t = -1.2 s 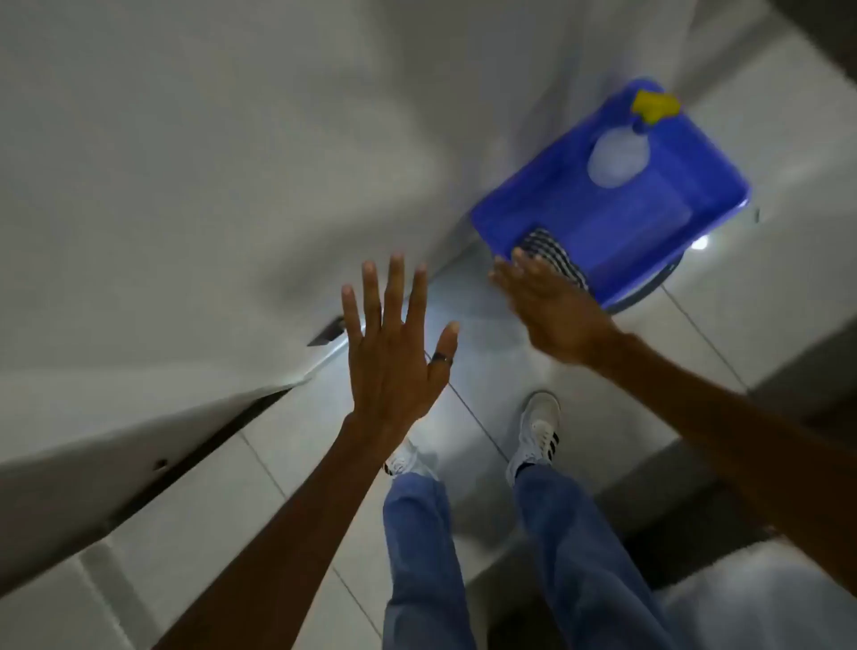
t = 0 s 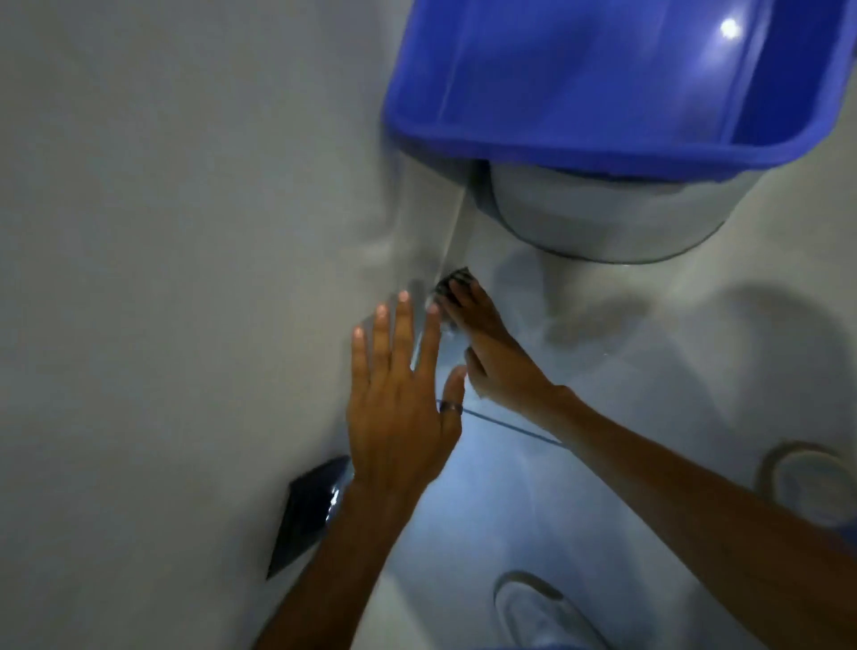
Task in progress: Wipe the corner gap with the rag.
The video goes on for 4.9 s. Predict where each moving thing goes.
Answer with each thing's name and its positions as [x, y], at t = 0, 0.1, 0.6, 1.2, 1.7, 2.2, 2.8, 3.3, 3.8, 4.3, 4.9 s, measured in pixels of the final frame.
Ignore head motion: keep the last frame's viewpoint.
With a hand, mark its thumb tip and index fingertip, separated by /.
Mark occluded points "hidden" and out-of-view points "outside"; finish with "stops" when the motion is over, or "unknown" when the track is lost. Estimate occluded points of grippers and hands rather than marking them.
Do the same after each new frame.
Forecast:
black-and-white checkered rag: [453, 298] [462, 290] [461, 240] [458, 261] [431, 388] [441, 336] [450, 294] [389, 543] [437, 351] [430, 357] [403, 461]
left hand: [456, 363]/[423, 303] [444, 340]/[416, 281] [390, 366]/[374, 303] [402, 346]/[389, 284] [391, 336]/[396, 285] [382, 343]/[392, 288] [348, 445]/[345, 384] [339, 455]/[337, 396] [344, 426]/[351, 370] [356, 404]/[356, 349] [354, 401]/[357, 344]
right hand: [475, 341]/[450, 291] [475, 319]/[473, 263] [453, 243]/[466, 216] [448, 261]/[461, 238] [406, 405]/[421, 361] [421, 353]/[429, 316] [434, 308]/[450, 281] [361, 576]/[390, 509] [415, 361]/[435, 334] [409, 373]/[427, 338] [377, 481]/[395, 437]

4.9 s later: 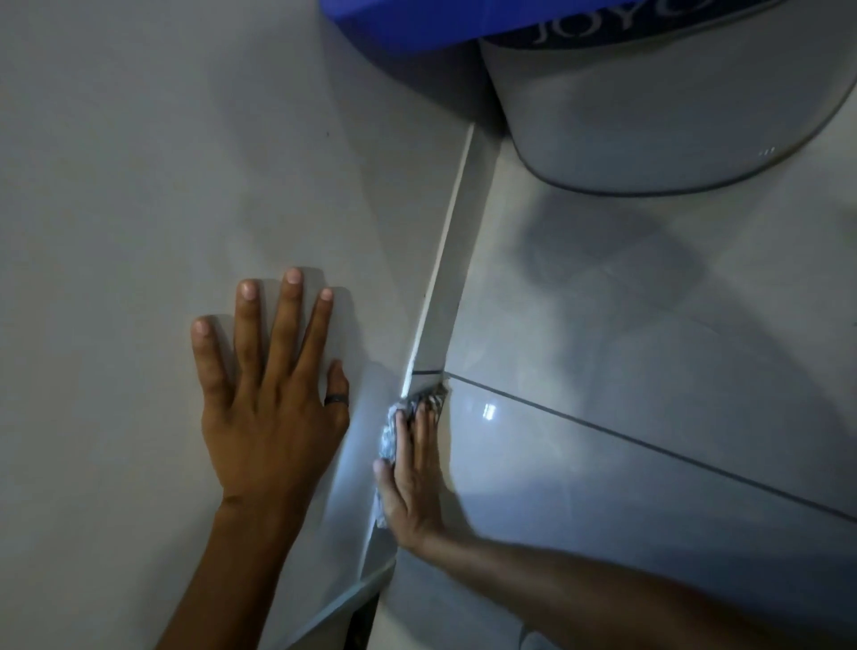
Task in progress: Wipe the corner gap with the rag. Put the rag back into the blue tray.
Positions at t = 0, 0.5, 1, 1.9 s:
black-and-white checkered rag: [406, 436] [474, 166] [441, 436] outside
left hand: [324, 352]/[311, 278] [340, 340]/[322, 266] [370, 371]/[342, 302] outside
right hand: [381, 458]/[402, 411] [456, 174]/[472, 145] [431, 420]/[428, 379] outside

